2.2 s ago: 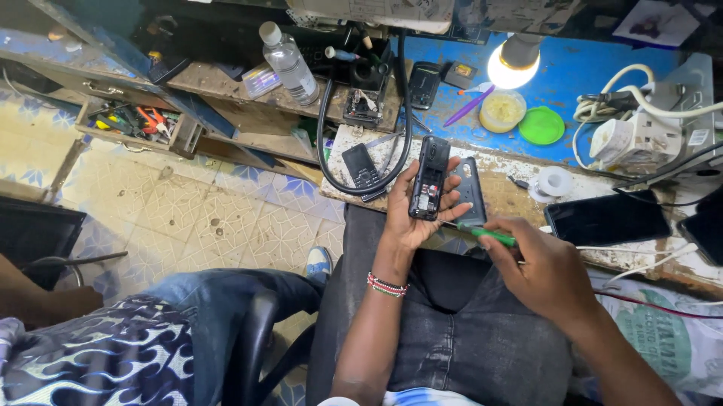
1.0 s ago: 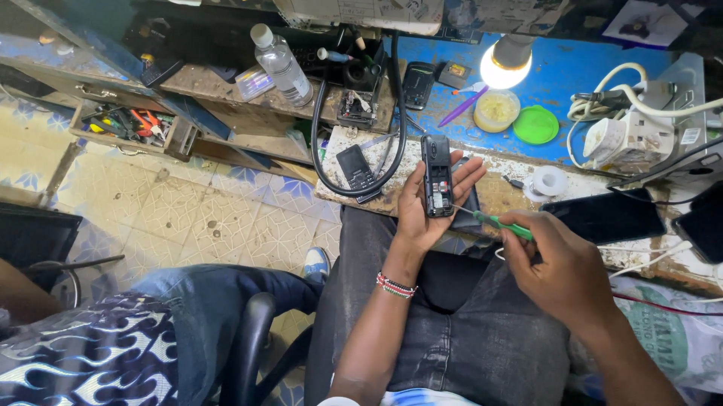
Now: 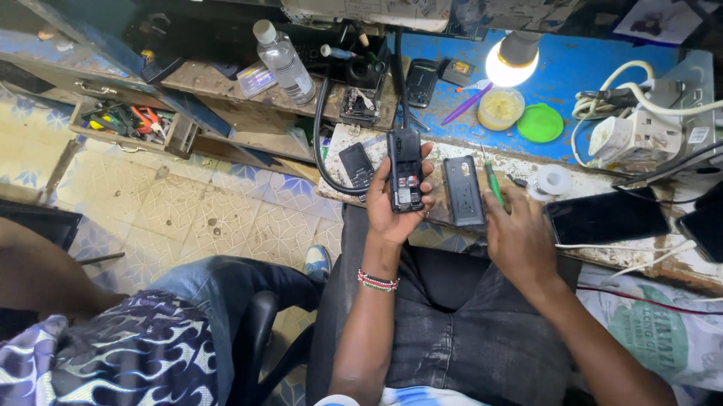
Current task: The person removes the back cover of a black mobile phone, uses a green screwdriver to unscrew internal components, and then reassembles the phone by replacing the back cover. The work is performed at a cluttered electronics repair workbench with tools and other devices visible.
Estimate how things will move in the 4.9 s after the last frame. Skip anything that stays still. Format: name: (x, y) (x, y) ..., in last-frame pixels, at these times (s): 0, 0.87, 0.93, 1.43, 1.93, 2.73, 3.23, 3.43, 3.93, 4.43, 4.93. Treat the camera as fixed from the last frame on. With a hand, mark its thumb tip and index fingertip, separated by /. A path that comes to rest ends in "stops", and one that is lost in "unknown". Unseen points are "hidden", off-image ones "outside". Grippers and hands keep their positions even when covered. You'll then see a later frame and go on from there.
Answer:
black keypad mobile phone: (406, 170) (407, 172) (406, 171) (407, 173) (414, 170) (430, 180) (428, 182) (427, 182) (428, 184) (429, 184) (436, 184)
left hand: (385, 159)/(431, 147) (393, 158)/(433, 151) (391, 159)/(432, 151) (391, 160)/(432, 152) (397, 158)/(432, 149) (446, 170)/(437, 171) (447, 173)/(435, 173) (446, 172)/(435, 171) (449, 176)/(436, 172) (450, 182)/(432, 173) (460, 182)/(440, 177)
right hand: (491, 218)/(486, 192) outside outside outside unknown

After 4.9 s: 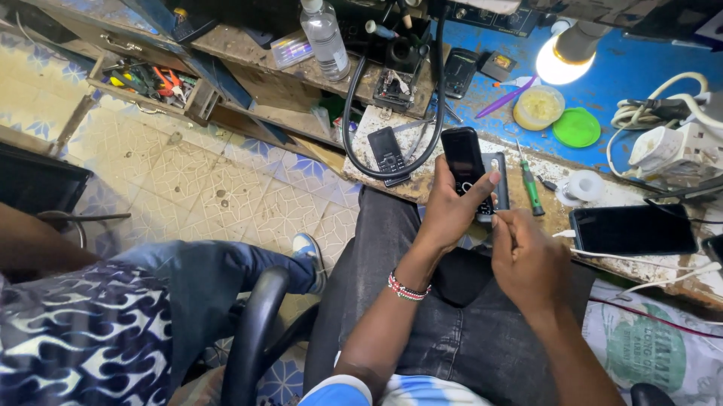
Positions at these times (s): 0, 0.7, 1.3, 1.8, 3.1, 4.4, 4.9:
black keypad mobile phone: (468, 174) (462, 168) (470, 178) (470, 179) (476, 189) stops
left hand: (496, 173)/(472, 166) (485, 187)/(465, 165) (480, 163)/(483, 158) (484, 165)/(483, 165) (495, 175)/(489, 180) (494, 172)/(489, 172) (481, 164)/(483, 174)
right hand: (496, 220)/(495, 219) (495, 213)/(495, 208) (502, 211)/(498, 199) (502, 212)/(505, 196) (500, 214)/(499, 205) (499, 211)/(496, 205) (495, 216)/(494, 212)

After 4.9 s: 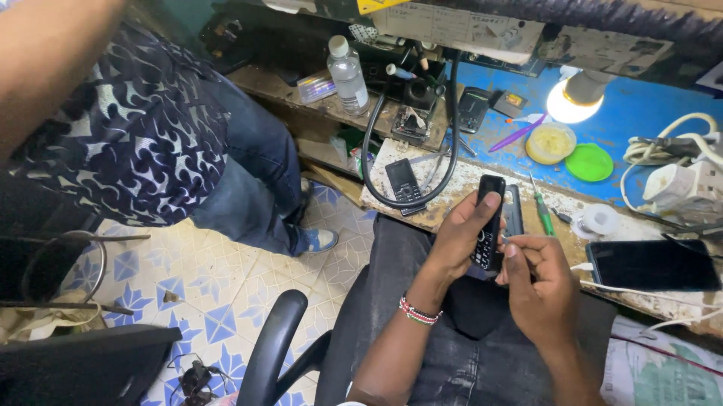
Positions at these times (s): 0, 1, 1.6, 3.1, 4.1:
left hand: (496, 198)/(499, 206) (509, 205)/(498, 202) (512, 215)/(501, 200) stops

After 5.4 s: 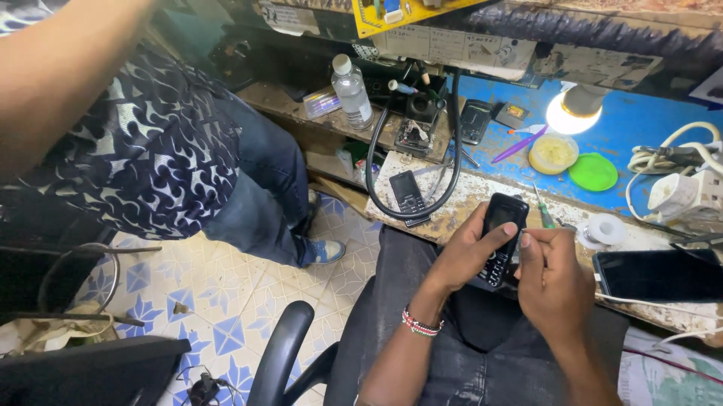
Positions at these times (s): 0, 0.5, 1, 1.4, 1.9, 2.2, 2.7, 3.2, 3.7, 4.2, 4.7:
left hand: (513, 225)/(515, 216) (528, 262)/(520, 227) (523, 261)/(518, 237) (521, 262)/(520, 231) (526, 263)/(515, 232) (525, 263)/(514, 226) (514, 256)/(513, 231) (507, 231)/(499, 220) (511, 235)/(503, 224) (508, 235)/(505, 223) (497, 232)/(503, 217)
right hand: (527, 240)/(533, 238) (539, 243)/(545, 246) (538, 242)/(538, 245) (540, 243)/(536, 243) (542, 243)/(540, 246) (534, 247)/(531, 252) (534, 244)/(532, 246) (522, 259)/(508, 247) (504, 267)/(505, 245) (501, 270)/(504, 249) (514, 263)/(504, 252)

